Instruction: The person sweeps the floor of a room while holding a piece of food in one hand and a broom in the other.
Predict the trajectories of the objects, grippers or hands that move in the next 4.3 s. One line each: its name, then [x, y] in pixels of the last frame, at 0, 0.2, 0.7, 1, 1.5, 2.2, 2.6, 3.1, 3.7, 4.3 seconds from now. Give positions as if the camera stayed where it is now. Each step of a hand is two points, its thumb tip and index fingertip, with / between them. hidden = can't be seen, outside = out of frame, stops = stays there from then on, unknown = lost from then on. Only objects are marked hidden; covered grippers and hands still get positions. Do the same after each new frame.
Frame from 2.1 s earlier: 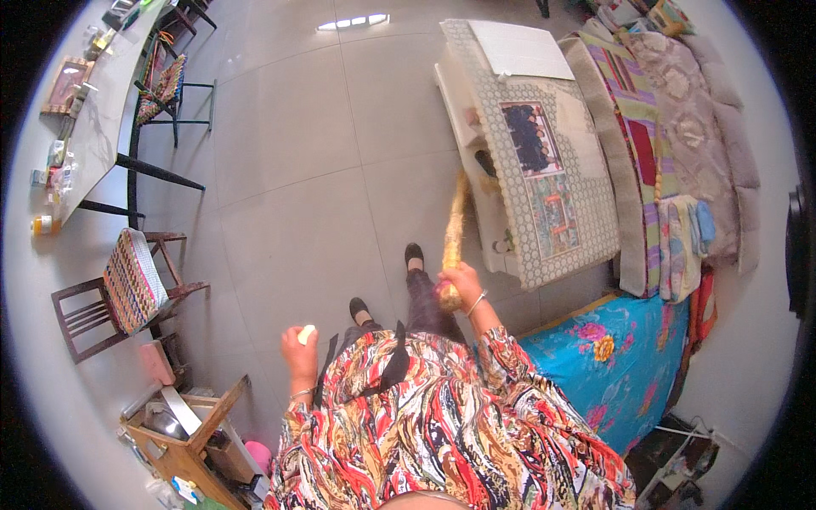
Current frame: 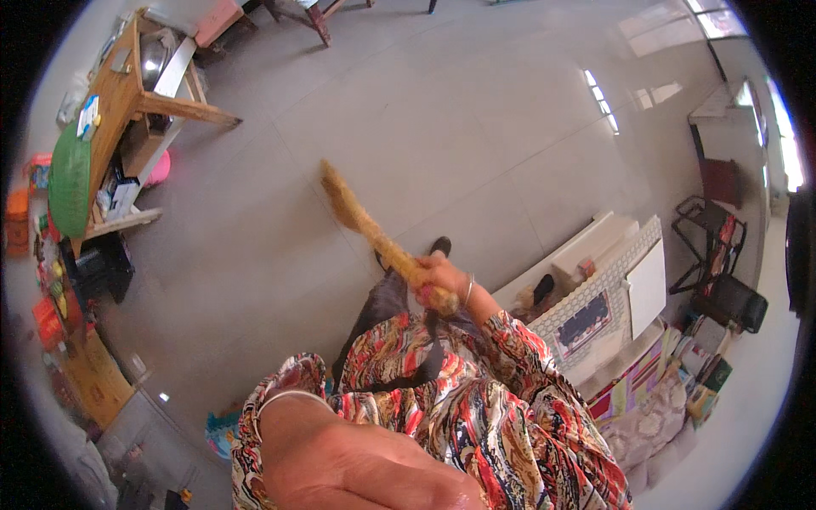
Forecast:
straw hand broom: [379, 240] [410, 214] [490, 175] [397, 205] [493, 210] [487, 208] [474, 149] [371, 109] outside outside
pale yellow piece of fruit: hidden hidden hidden [501, 299] [401, 258] [436, 311] [366, 249] [331, 148] [402, 3] outside
left hand: outside outside outside [503, 369]/[506, 284] [408, 274]/[400, 245] [440, 323]/[432, 302] [373, 262]/[366, 244] [332, 155]/[329, 143] [405, 3]/[398, 3] outside
right hand: [417, 283]/[410, 275] [447, 258]/[440, 244] [522, 250]/[513, 222] [490, 307]/[481, 280] [529, 275]/[521, 252] [526, 265]/[516, 247] [500, 231]/[497, 204] [412, 146]/[405, 144] [506, 18]/[497, 17] outside

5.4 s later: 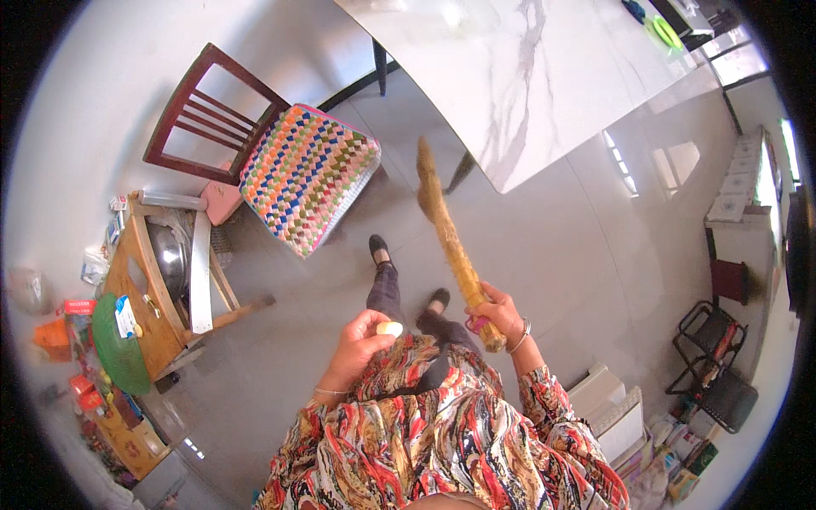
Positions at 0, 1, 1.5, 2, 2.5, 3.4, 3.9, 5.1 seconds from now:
straw hand broom: [450, 242] [417, 99] [435, 143] [500, 208] [545, 257] [573, 214] [582, 222] [581, 260]
pale yellow piece of fruit: [389, 329] [325, 91] [467, 77] [557, 116] [587, 134] [594, 133] [596, 137] [589, 131]
left hand: [390, 337]/[389, 323] [325, 94]/[328, 90] [464, 83]/[470, 74] [557, 122]/[558, 111] [585, 140]/[590, 129] [593, 138]/[596, 127] [594, 142]/[600, 132] [588, 137]/[592, 126]
right hand: [471, 308]/[468, 286] [415, 117]/[420, 119] [428, 146]/[432, 144] [501, 250]/[496, 241] [538, 317]/[534, 303] [571, 247]/[563, 238] [574, 263]/[570, 252] [578, 308]/[574, 297]

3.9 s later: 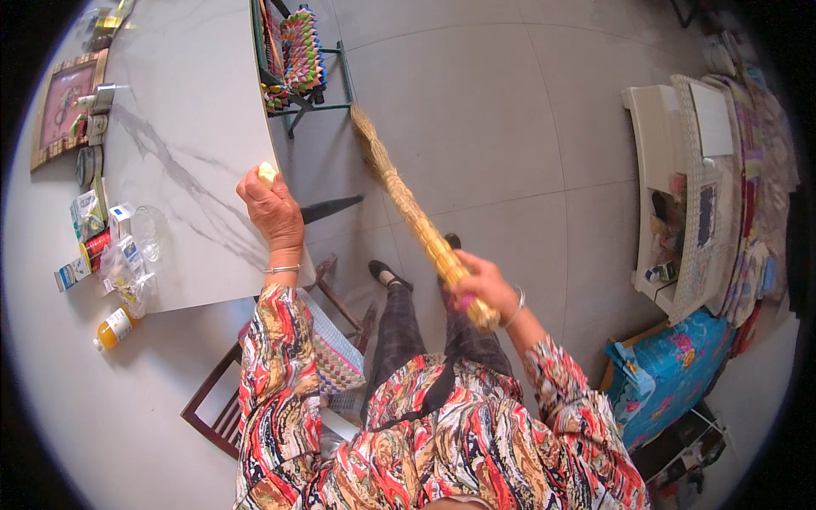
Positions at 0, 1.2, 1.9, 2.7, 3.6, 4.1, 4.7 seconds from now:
straw hand broom: [413, 214] [475, 229] [490, 262] [526, 241] [487, 46] [539, 25] [625, 67]
pale yellow piece of fruit: [268, 172] [260, 183] [265, 179] [251, 176] [250, 96] [227, 107] [220, 180]
left hand: [278, 175]/[258, 167] [270, 184]/[250, 177] [274, 182]/[255, 174] [271, 173]/[251, 162] [264, 105]/[238, 83] [245, 116]/[216, 93] [236, 182]/[210, 168]
right hand: [456, 289]/[449, 256] [524, 309]/[518, 270] [556, 322]/[545, 290] [573, 365]/[574, 321] [490, 79]/[480, 83] [580, 97]/[556, 94] [664, 158]/[637, 139]

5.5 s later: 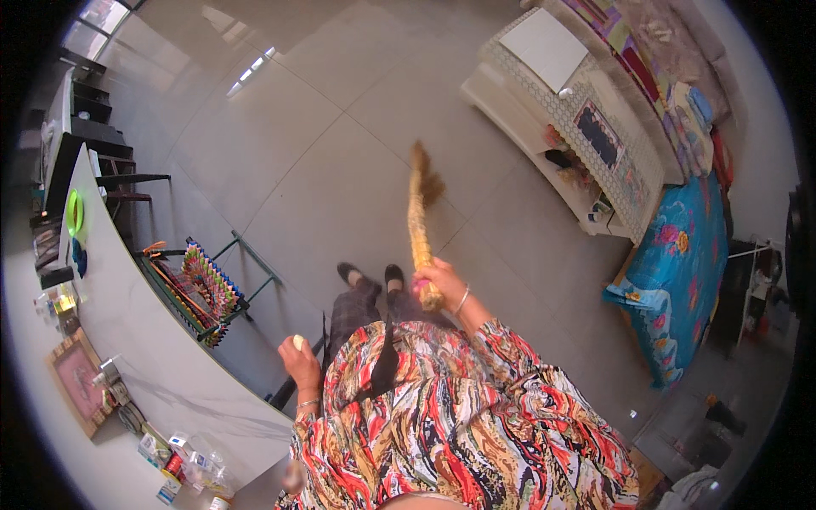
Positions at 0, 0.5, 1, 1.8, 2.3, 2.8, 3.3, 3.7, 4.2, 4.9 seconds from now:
straw hand broom: [418, 229] [424, 143] [479, 93] [518, 11] outside outside outside outside outside outside
pale yellow piece of fruit: [298, 342] [246, 230] [277, 170] [376, 36] outside outside hidden hidden hidden hidden
left hand: [302, 343]/[291, 338] [251, 231]/[242, 227] [282, 170]/[273, 168] [382, 35]/[372, 34] outside outside unknown
right hand: [417, 271]/[422, 266] [436, 195]/[434, 187] [470, 120]/[473, 122] [520, 29]/[520, 31] outside outside outside outside outside outside

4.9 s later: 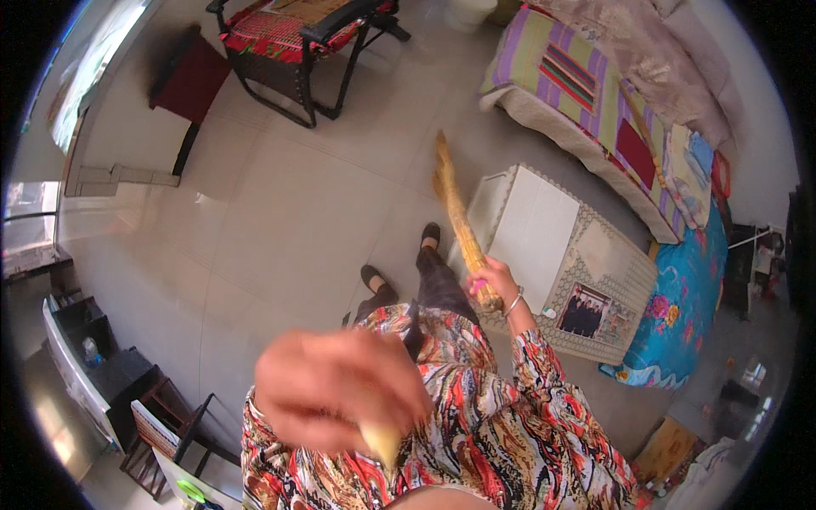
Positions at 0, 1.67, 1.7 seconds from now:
straw hand broom: [460, 221] [614, 154] [613, 151]
pale yellow piece of fruit: [380, 441] [500, 172] [499, 173]
left hand: [372, 449]/[389, 416] [503, 173]/[492, 165] [502, 174]/[490, 165]
right hand: [472, 272]/[468, 263] [620, 165]/[617, 169] [618, 162]/[615, 167]

